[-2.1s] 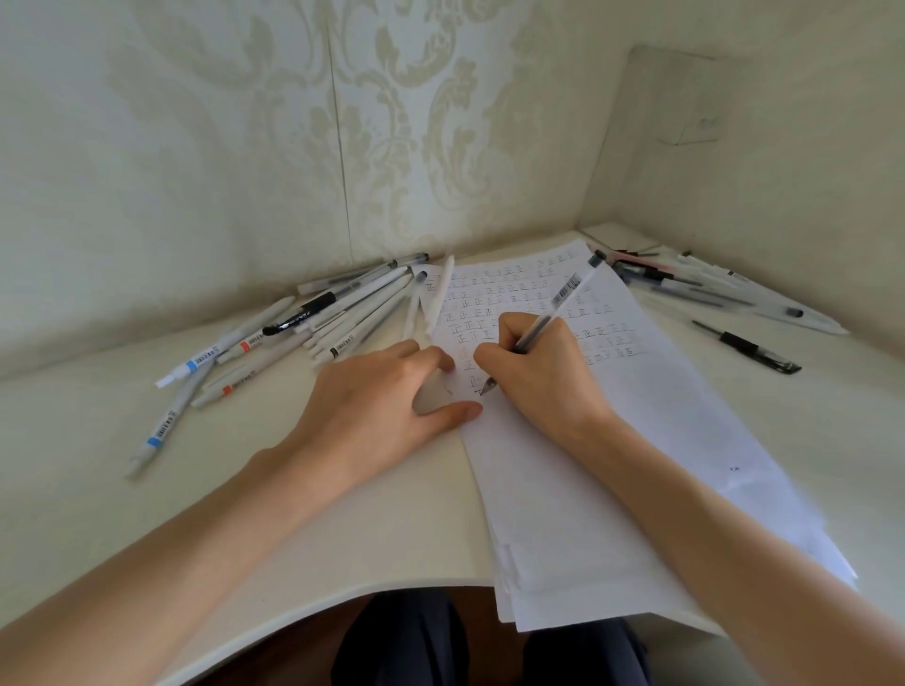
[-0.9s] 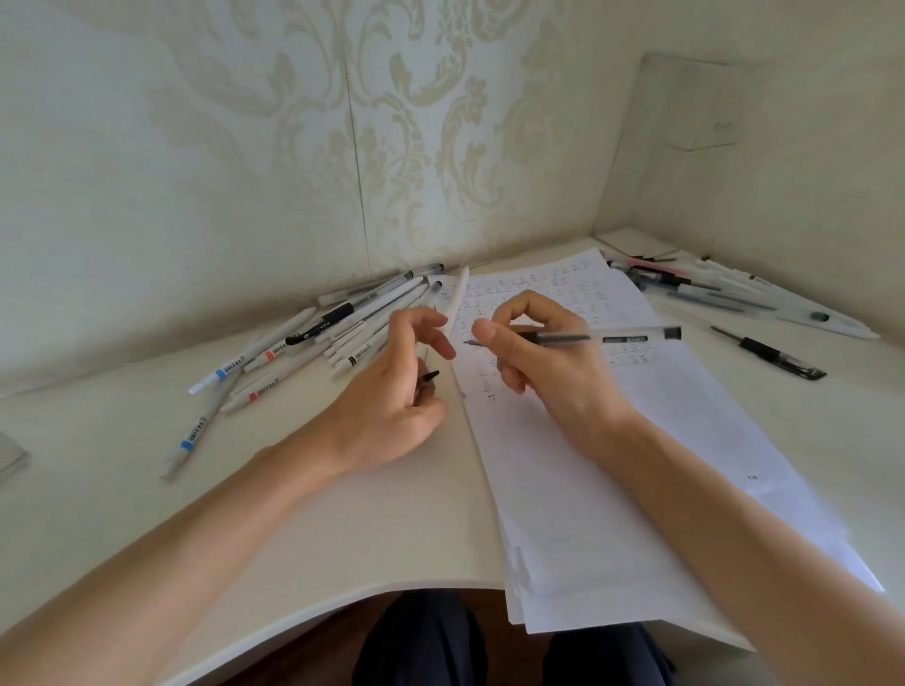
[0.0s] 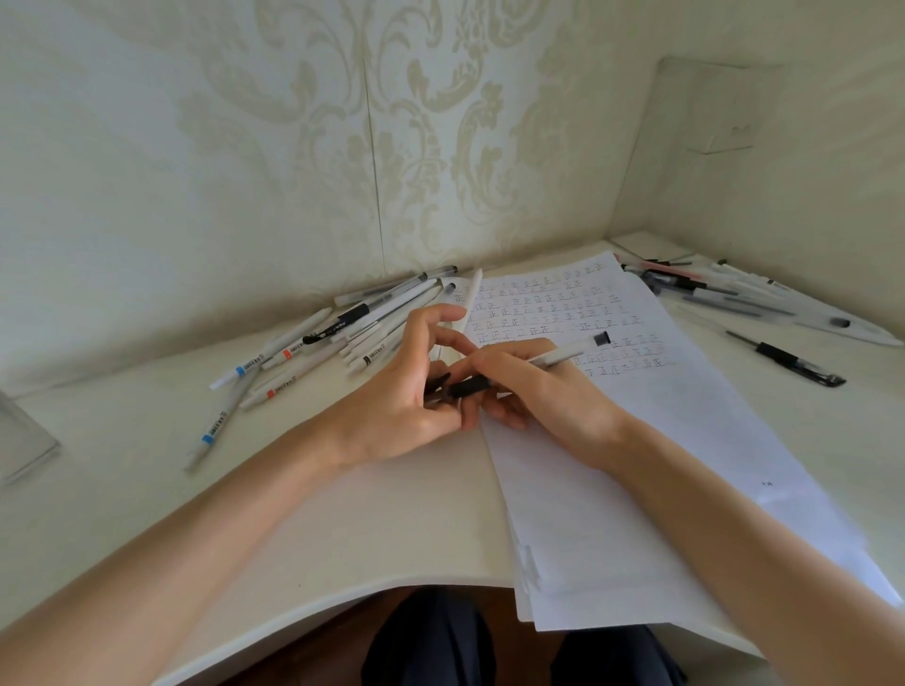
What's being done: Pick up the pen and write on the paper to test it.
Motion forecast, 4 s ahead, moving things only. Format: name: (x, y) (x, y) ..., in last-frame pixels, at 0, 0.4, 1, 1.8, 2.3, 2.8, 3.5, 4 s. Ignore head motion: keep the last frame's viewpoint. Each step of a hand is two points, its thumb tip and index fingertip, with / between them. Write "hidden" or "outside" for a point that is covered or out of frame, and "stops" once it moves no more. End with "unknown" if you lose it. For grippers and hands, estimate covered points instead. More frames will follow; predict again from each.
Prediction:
clear pen with black grip and black end: (526, 365) (550, 342) (552, 341) (567, 333) (582, 324) (579, 326) (556, 329) (550, 337)
clear pen cap with black clip: (434, 385) (436, 360) (434, 371) (406, 346) (430, 398) (442, 390) (449, 327) (456, 331)
left hand: (474, 404)/(477, 317) (465, 366)/(464, 342) (470, 370)/(464, 369) (409, 357)/(426, 351) (414, 371)/(424, 355) (463, 397)/(455, 389) (427, 332)/(443, 328) (432, 339)/(450, 333)
right hand: (476, 361)/(442, 385) (507, 333)/(472, 354) (508, 323)/(544, 345) (527, 314)/(564, 334) (540, 304)/(574, 327) (536, 306)/(570, 329) (538, 285)/(545, 328) (512, 298)/(547, 341)

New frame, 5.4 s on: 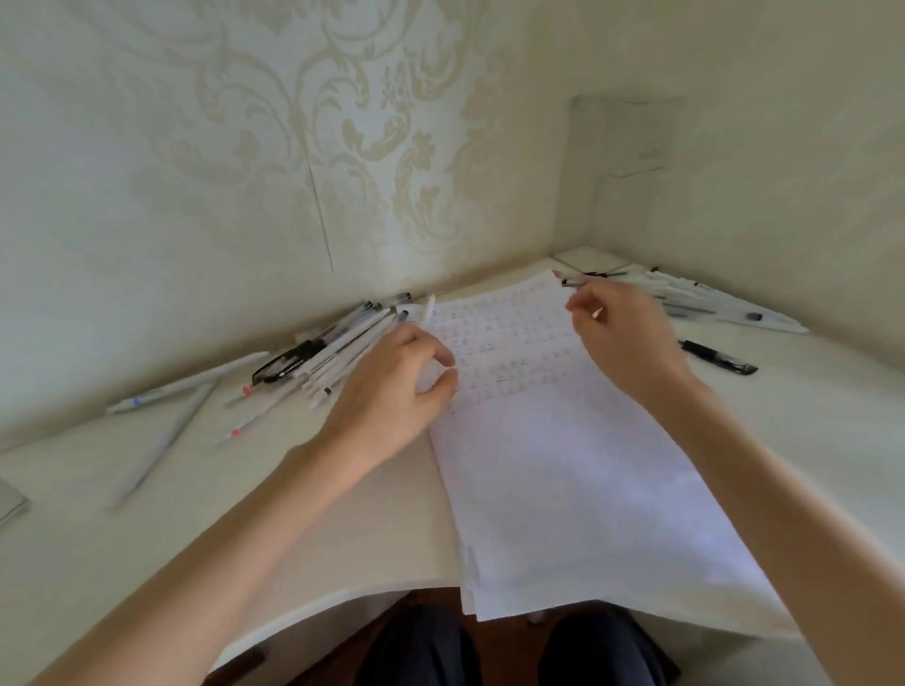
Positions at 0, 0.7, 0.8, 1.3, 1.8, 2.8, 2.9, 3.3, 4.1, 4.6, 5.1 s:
frosted pen with black grip: (703, 352) (702, 247) (644, 284) (557, 342) (571, 343) (526, 347) (522, 347) (525, 346) (532, 343) (555, 332) (556, 331)
pen cap with black clip: (737, 365) (652, 305) (591, 325) hidden hidden (443, 392) (444, 393) (442, 392) (443, 392) (453, 383) (454, 382)
left hand: (454, 372)/(452, 361) (566, 397)/(533, 348) (545, 375)/(516, 326) (527, 365)/(525, 344) (550, 368)/(529, 363) (502, 422)/(468, 380) (501, 422)/(467, 380) (501, 423)/(466, 381) (494, 415)/(463, 375) (474, 397)/(453, 350) (476, 389)/(454, 358)
right hand: (582, 306)/(565, 303) (693, 246)/(700, 252) (645, 274)/(649, 283) (556, 348)/(557, 345) (553, 336)/(542, 344) (476, 370)/(502, 379) (474, 372)/(498, 381) (476, 377)/(502, 380) (478, 363)/(507, 376) (511, 299)/(502, 344) (509, 311)/(530, 341)

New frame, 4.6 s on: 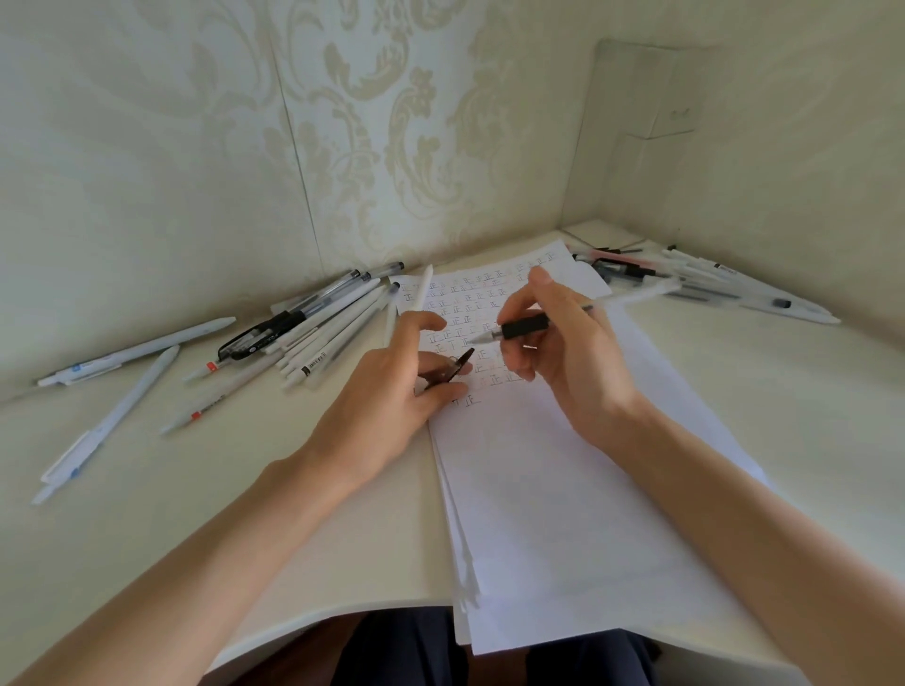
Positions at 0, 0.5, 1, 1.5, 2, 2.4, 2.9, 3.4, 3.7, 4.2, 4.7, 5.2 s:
frosted pen with black grip: (573, 313) (572, 311) (532, 328) (290, 265) (300, 297) stops
slim clear pen with black end: hidden hidden hidden hidden hidden hidden hidden hidden (646, 240) (533, 307) (559, 297) (539, 306)
left hand: (473, 383)/(451, 329) (477, 375)/(453, 339) (474, 374)/(459, 388) (247, 302)/(239, 290) (541, 366)/(515, 337) (563, 400)/(540, 340) (569, 401)/(539, 344) (567, 400)/(538, 344) (567, 384)/(532, 339) (512, 327)/(506, 328) (519, 311)/(504, 332) (533, 336)/(491, 318)
right hand: (522, 273)/(510, 325) (518, 287)/(542, 322) (479, 308)/(511, 341) (489, 295)/(490, 320) (668, 293)/(646, 272) (681, 307)/(688, 284) (669, 294)/(672, 282) (685, 307)/(671, 314) (656, 255)/(652, 241) (534, 300)/(539, 300) (536, 287)/(525, 309) (525, 284)/(523, 308)

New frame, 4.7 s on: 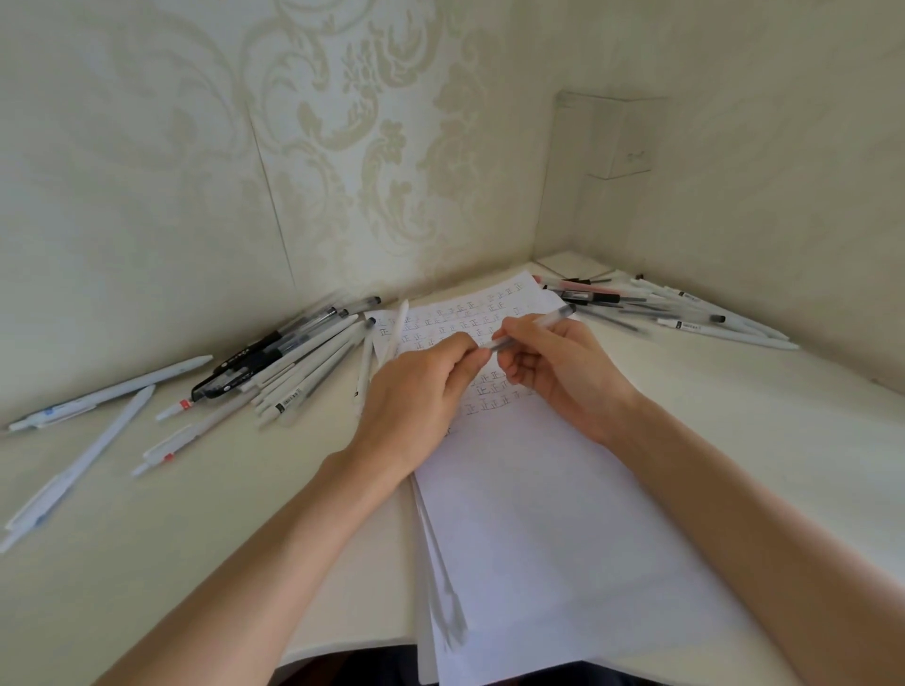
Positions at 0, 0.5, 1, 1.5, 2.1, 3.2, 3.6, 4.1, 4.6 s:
slim clear pen with black end: (523, 331) (504, 340) (532, 343) (516, 356) (515, 355) (542, 356) (526, 356) (514, 361) (529, 352)
clear pen cap: hidden hidden hidden hidden hidden (415, 380) (423, 390) (430, 400) hidden
left hand: (485, 345)/(473, 365) (498, 370)/(460, 351) (480, 439)/(446, 382) (482, 446)/(454, 384) (478, 442)/(455, 386) (424, 385)/(426, 355) (439, 392)/(432, 346) (452, 402)/(451, 353) (460, 396)/(451, 412)
right hand: (502, 321)/(491, 343) (490, 319)/(489, 342) (449, 356)/(486, 376) (457, 387)/(488, 398) (460, 389)/(494, 396) (475, 318)/(471, 352) (481, 330)/(489, 364) (473, 334)/(490, 373) (476, 333)/(484, 372)

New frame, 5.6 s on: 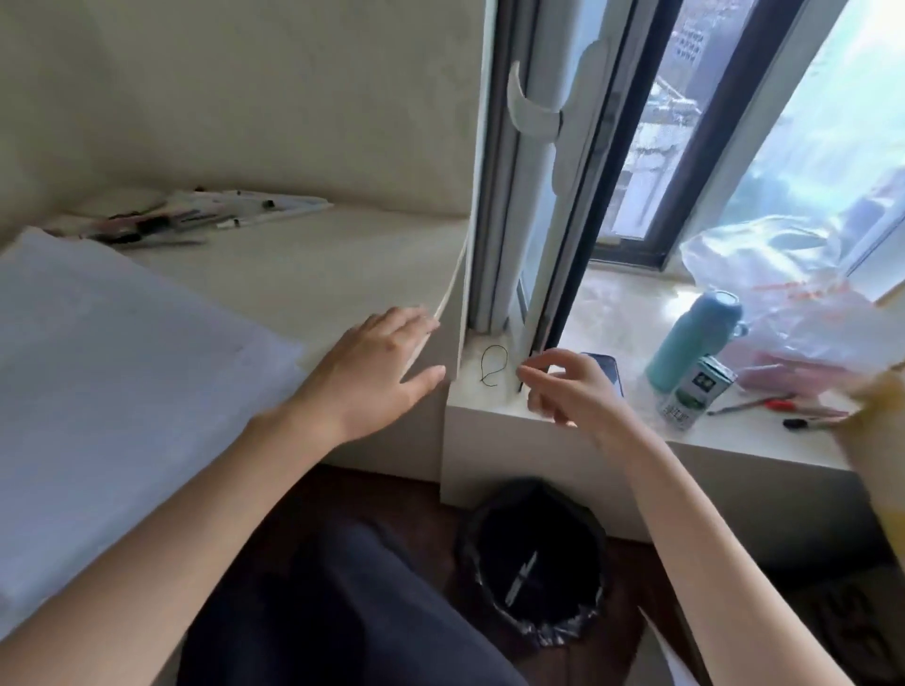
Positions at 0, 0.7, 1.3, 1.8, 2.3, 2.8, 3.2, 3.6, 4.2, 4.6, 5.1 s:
clear pen with blue end: hidden hidden outside (20, 317) (17, 322) (29, 294) (1, 326) (0, 326) (19, 341) stops
left hand: (444, 360)/(440, 306) (70, 384)/(71, 366) outside outside outside outside (7, 444)/outside (5, 452)/outside (10, 451)/outside (8, 452)/outside outside
right hand: (517, 370)/(517, 376) (196, 244)/(200, 231) outside outside/(16, 326) outside/(22, 320) outside outside outside outside outside outside

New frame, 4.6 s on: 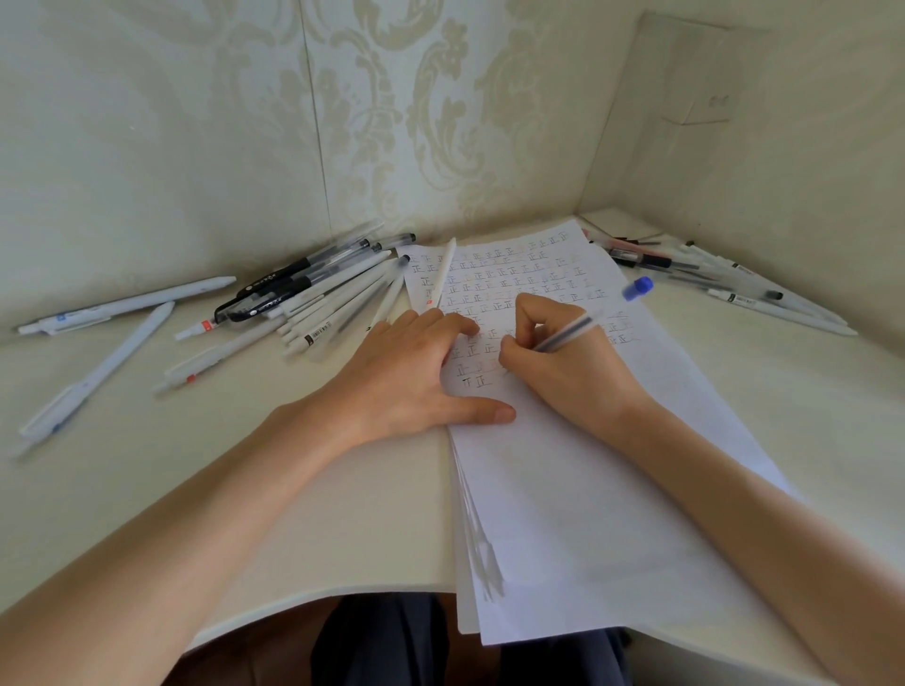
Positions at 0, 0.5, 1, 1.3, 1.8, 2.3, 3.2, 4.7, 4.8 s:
clear pen with blue end: (580, 324) (578, 330) (590, 324) (580, 324) (585, 319) (703, 328) hidden hidden hidden
translucent pen cap: hidden hidden (458, 321) (473, 334) (489, 329) (582, 341) hidden hidden hidden
white pen with black label: (779, 311) (779, 311) (779, 311) (779, 311) (779, 311) (779, 311) (779, 311) (627, 309) (623, 312)
left hand: (518, 411)/(486, 322) (524, 412)/(485, 324) (464, 330)/(465, 310) (474, 342)/(485, 318) (503, 339)/(487, 327) (618, 363)/(603, 331) outside/(902, 484) (505, 364)/(500, 363) (514, 367)/(507, 367)
right hand: (500, 340)/(533, 350) (500, 349)/(530, 355) (533, 294)/(517, 322) (528, 290)/(518, 328) (528, 284)/(523, 324) (657, 279)/(679, 336) outside (536, 307)/(583, 322) (529, 312)/(580, 325)

